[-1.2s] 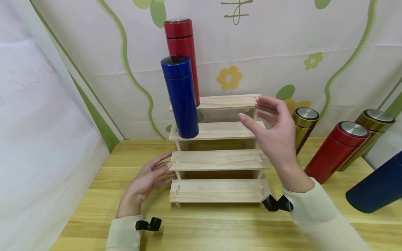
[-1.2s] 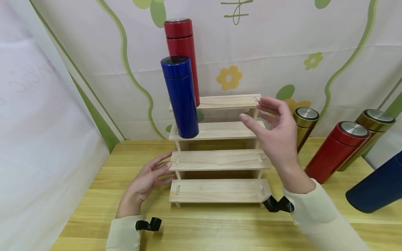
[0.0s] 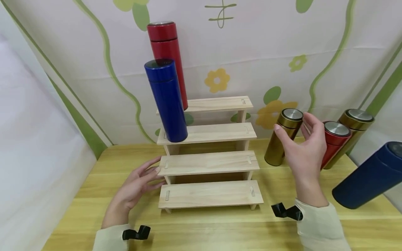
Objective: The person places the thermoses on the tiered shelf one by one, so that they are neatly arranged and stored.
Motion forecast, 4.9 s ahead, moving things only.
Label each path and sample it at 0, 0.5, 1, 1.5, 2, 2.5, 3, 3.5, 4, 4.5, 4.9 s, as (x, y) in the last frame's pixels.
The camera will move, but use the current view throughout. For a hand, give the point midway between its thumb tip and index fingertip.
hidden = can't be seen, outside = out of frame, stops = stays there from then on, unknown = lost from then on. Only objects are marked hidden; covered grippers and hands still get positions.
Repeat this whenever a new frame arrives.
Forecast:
gold thermos with silver lid: (282, 137) (282, 137) (281, 136) (281, 137) (282, 137) (279, 137) (277, 138) (280, 138) (283, 136) (286, 140) (290, 141)
right hand: (294, 119) (294, 118) (295, 120) (292, 120) (290, 121) (286, 123) (281, 124) (282, 123) (286, 118) (287, 117) (292, 117)

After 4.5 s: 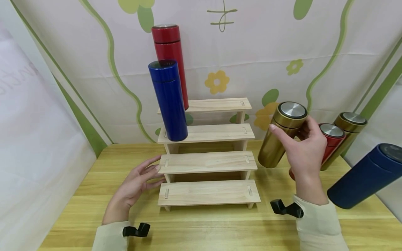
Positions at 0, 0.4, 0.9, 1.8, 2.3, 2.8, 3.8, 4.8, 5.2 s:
gold thermos with silver lid: (281, 135) (282, 135) (283, 134) (279, 135) (257, 133) (228, 132) (192, 132) (172, 137) (169, 136)
right hand: (284, 118) (288, 118) (290, 118) (286, 119) (261, 117) (223, 115) (185, 112) (163, 119) (160, 120)

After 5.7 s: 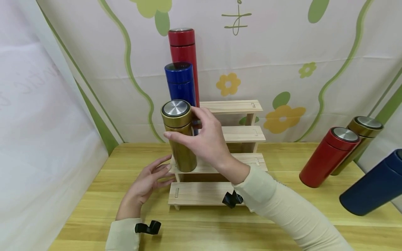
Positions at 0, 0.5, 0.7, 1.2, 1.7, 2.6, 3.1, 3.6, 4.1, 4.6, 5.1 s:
right hand: (173, 121) (176, 119) (177, 119) (176, 118) (176, 118) (210, 126) (240, 139) (264, 139) (331, 127) (351, 130) (344, 138)

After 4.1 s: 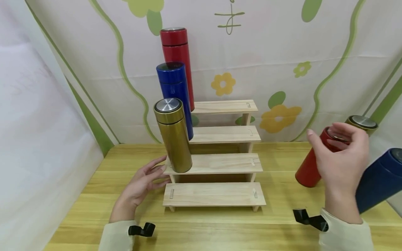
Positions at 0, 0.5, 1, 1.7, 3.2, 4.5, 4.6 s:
red thermos with silver lid: (314, 160) (314, 160) (324, 157) (322, 157) (318, 154) (331, 142) (331, 142)
right hand: (325, 126) (345, 130) (338, 137) (334, 141) (318, 140) (329, 130) (328, 130)

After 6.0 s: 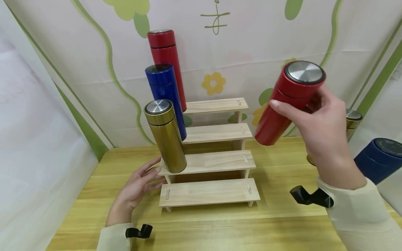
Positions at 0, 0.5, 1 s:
red thermos with silver lid: (287, 104) (267, 85) (253, 68)
right hand: (285, 91) (263, 70) (247, 49)

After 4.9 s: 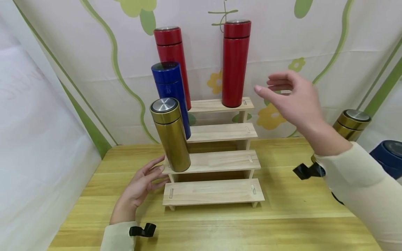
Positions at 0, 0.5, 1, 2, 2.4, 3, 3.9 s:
dark blue thermos: (386, 158) (386, 158) (386, 158) (386, 158) (386, 158) (368, 173) (364, 168)
right hand: (264, 81) (302, 108) (316, 130) (394, 127) outside (396, 147) (375, 146)

